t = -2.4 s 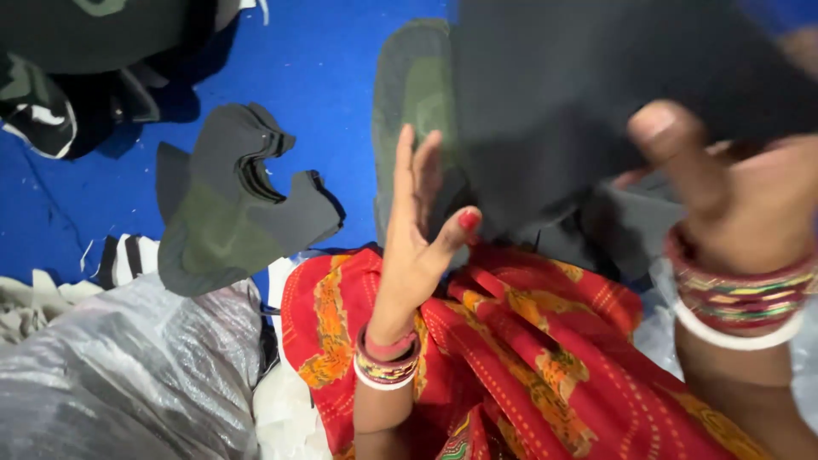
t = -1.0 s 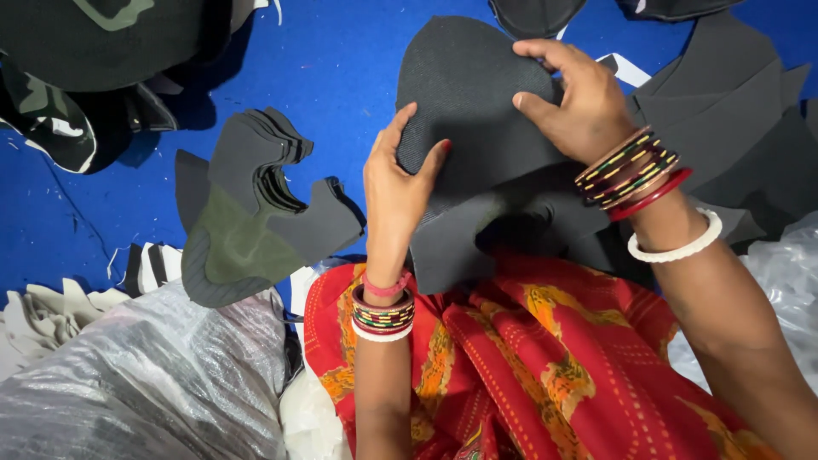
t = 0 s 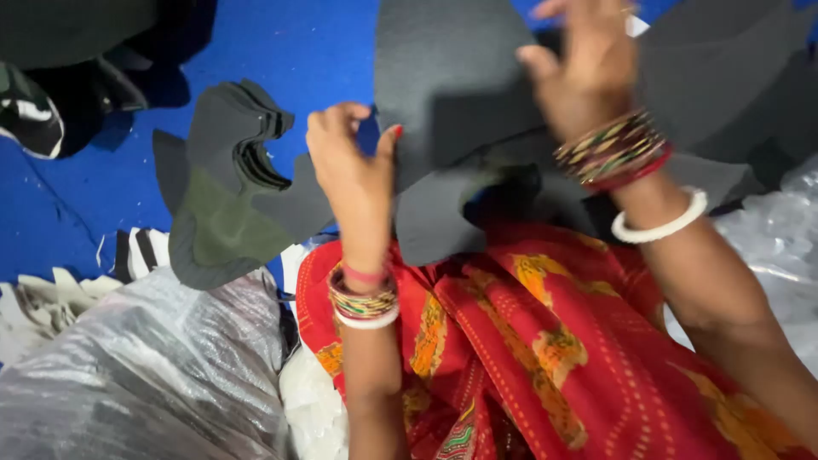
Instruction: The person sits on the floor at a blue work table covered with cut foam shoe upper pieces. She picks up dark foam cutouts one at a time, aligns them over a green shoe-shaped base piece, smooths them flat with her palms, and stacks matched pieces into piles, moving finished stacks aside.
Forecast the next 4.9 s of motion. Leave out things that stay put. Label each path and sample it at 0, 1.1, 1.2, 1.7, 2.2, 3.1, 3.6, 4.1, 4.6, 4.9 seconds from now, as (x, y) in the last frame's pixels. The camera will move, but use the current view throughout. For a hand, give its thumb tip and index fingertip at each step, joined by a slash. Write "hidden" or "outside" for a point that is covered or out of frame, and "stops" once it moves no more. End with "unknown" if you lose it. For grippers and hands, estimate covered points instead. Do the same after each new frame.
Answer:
dark gray foam toe cutout: (460, 83) (478, 36) (480, 26) (457, 91) (447, 95) (447, 95) hidden hidden hidden hidden
green and gray shoe upper: (230, 204) (230, 204) (230, 204) (230, 204) (238, 201) (216, 230) (483, 122) (510, 87) (458, 213) (458, 213)
dark gray foam toe cutout: (709, 83) (709, 83) (709, 83) (709, 83) (709, 83) (709, 83) (709, 83) (709, 83) (706, 49) (618, 51)
left hand: (397, 136)/(373, 111) (483, 149)/(438, 107) (484, 150)/(441, 109) (469, 180)/(447, 135) (252, 216)/(193, 264) (200, 260)/(185, 239) (312, 101)/(329, 84) (490, 180)/(413, 109) (495, 172)/(382, 104) (482, 153)/(451, 91)
right hand: (509, 68)/(521, 32) (361, 122)/(346, 68) (365, 122)/(347, 77) unknown

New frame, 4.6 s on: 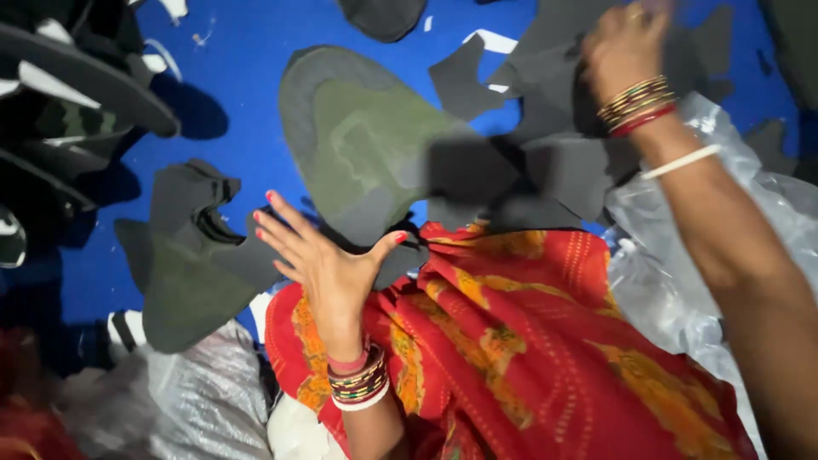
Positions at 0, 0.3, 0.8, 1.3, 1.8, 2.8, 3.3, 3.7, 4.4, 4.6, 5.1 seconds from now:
dark gray foam toe cutout: (582, 70) (457, 116) (383, 171) (379, 145) (380, 142) (380, 128) (377, 135) (371, 126) (372, 110) (376, 132) (382, 131)
green and gray shoe upper: (204, 262) (204, 262) (204, 262) (204, 262) (204, 262) (204, 262) (204, 262) (204, 262) (204, 262) (204, 262) (167, 272)
left hand: (399, 229)/(266, 192) (348, 236)/(319, 175) (332, 250)/(309, 207) (327, 215)/(295, 177) (318, 208)/(310, 204) (377, 197)/(334, 152) (385, 191)/(336, 149) (397, 192)/(350, 152) (407, 188)/(354, 152) (411, 184)/(352, 150) (187, 276)/(117, 316)
right hand: (594, 61)/(598, 50) (500, 136)/(478, 107) (417, 176)/(419, 112) (403, 143)/(404, 78) (412, 132)/(413, 87) (336, 236)/(320, 174) (375, 233)/(379, 150) (428, 200)/(450, 124) (314, 170)/(276, 133) (293, 107)/(275, 68) (303, 160)/(270, 102)

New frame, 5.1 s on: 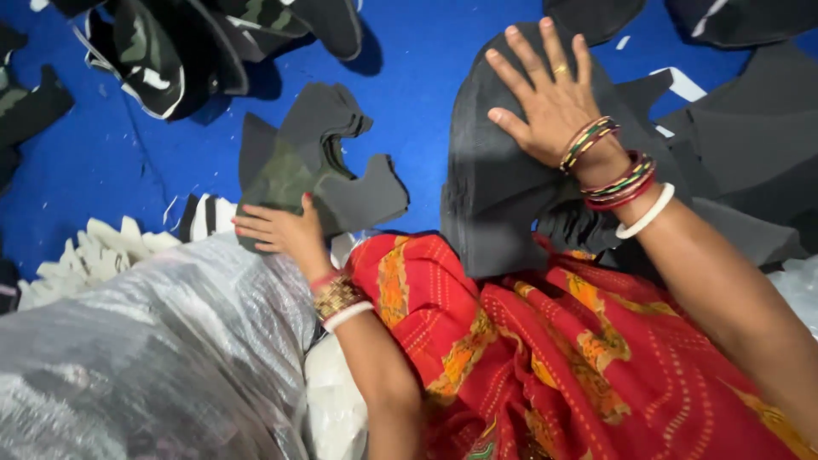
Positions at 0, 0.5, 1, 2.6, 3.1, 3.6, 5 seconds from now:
green and gray shoe upper: (307, 179) (312, 186) (310, 185) hidden (536, 144) (565, 146) (652, 238)
dark gray foam toe cutout: (754, 147) (754, 147) (754, 147) (754, 147) (754, 147) (754, 147) (582, 163)
left hand: (314, 191)/(249, 200) (267, 216)/(226, 230) (272, 211)/(239, 223) unknown
right hand: (491, 119)/(489, 56) (485, 119)/(484, 58) (484, 116)/(484, 56) (481, 211)/(469, 169) (583, 144)/(611, 96) (642, 121)/(653, 79) (706, 215)/(743, 152)

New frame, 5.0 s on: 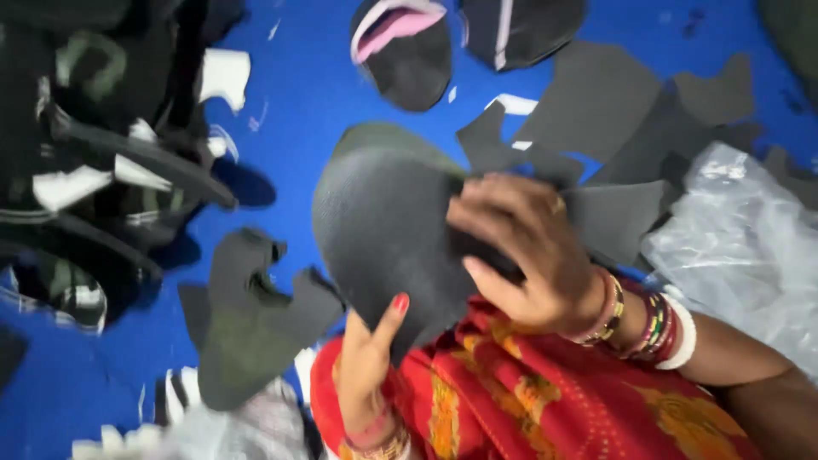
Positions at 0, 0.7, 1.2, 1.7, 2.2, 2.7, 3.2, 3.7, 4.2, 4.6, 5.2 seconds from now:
dark gray foam toe cutout: (396, 236) (489, 203) (435, 253) (376, 236) (379, 230) (388, 217) (386, 217) (375, 220) (344, 227) (347, 228) (351, 216)
right hand: (459, 278)/(439, 235) (480, 231)/(477, 192) (462, 249)/(459, 197) (436, 215)/(429, 160) (426, 208)/(439, 171) (441, 189)/(450, 164) (428, 193)/(427, 171) (409, 218)/(383, 171) (407, 220)/(383, 181) (350, 228)/(325, 194) (359, 201)/(335, 163)

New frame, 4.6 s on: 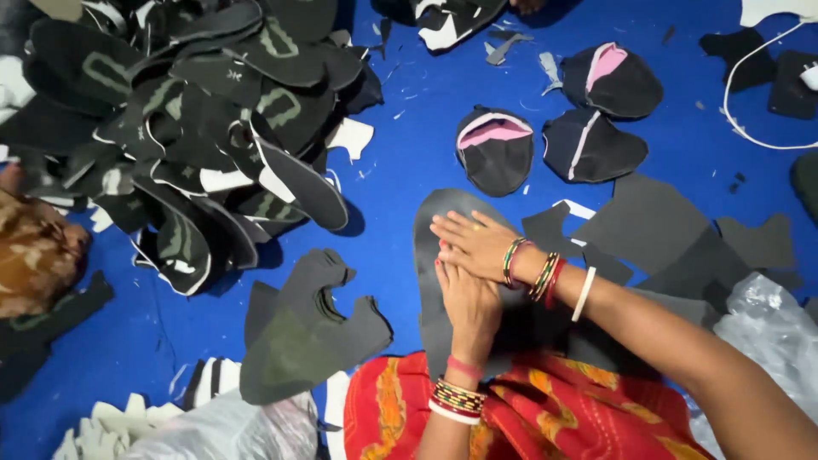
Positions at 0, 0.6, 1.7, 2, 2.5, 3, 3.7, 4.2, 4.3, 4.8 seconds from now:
dark gray foam toe cutout: (460, 243) (472, 231) (489, 236) (487, 243) (441, 289) (441, 289) (441, 289) hidden hidden hidden
green and gray shoe upper: (304, 339) (304, 339) (304, 339) (304, 339) (286, 336) (286, 331) (436, 291) (485, 249) (488, 252) (473, 365)
dark gray foam toe cutout: (645, 224) (645, 224) (645, 224) (645, 224) (645, 224) (645, 224) (645, 224) (645, 224) (645, 224) (628, 229)
left hand: (487, 268)/(466, 237) (461, 242)/(441, 211) (447, 231)/(414, 206) (441, 242)/(410, 213) (266, 369)/(225, 371) (252, 373)/(204, 378) (299, 283)/(290, 236) (496, 317)/(433, 243) (499, 318)/(437, 242) (509, 337)/(421, 263)
right hand: (444, 255)/(433, 224) (461, 236)/(454, 202) (507, 258)/(521, 222) (590, 231)/(594, 233) (425, 262)/(417, 220) (416, 263)/(405, 226) (514, 306)/(514, 266) (530, 237)/(528, 212) (540, 231)/(537, 210) (646, 235)/(685, 212)

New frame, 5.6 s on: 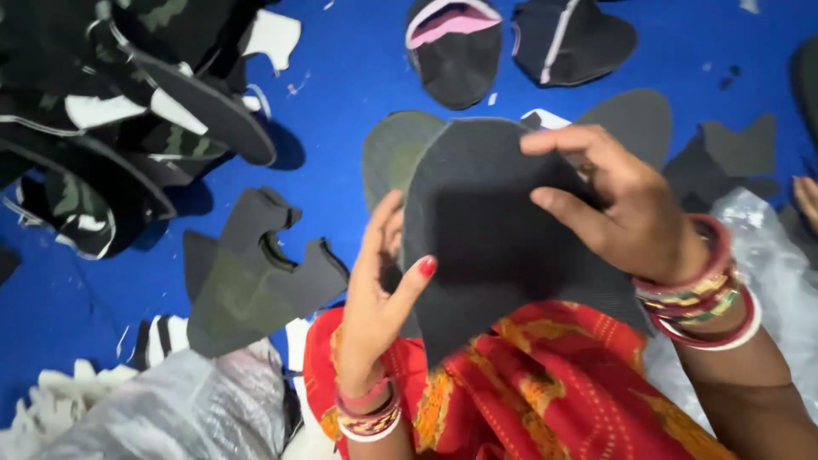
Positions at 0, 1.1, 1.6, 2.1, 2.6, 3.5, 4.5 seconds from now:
dark gray foam toe cutout: (498, 230) (439, 206) (422, 196) (418, 187) (426, 183) (415, 177) (403, 220)
left hand: (430, 255)/(401, 196) (390, 222)/(358, 199) (368, 245)/(348, 226) (391, 233)/(363, 205) (450, 222)/(407, 182) (453, 223)/(415, 186) (224, 307)/(179, 336)
right hand: (542, 201)/(539, 156) (469, 190)/(462, 142) (471, 183)/(479, 147) (473, 178)/(493, 148) (448, 256)/(470, 181) (369, 184)/(351, 152) (362, 196)/(349, 141)

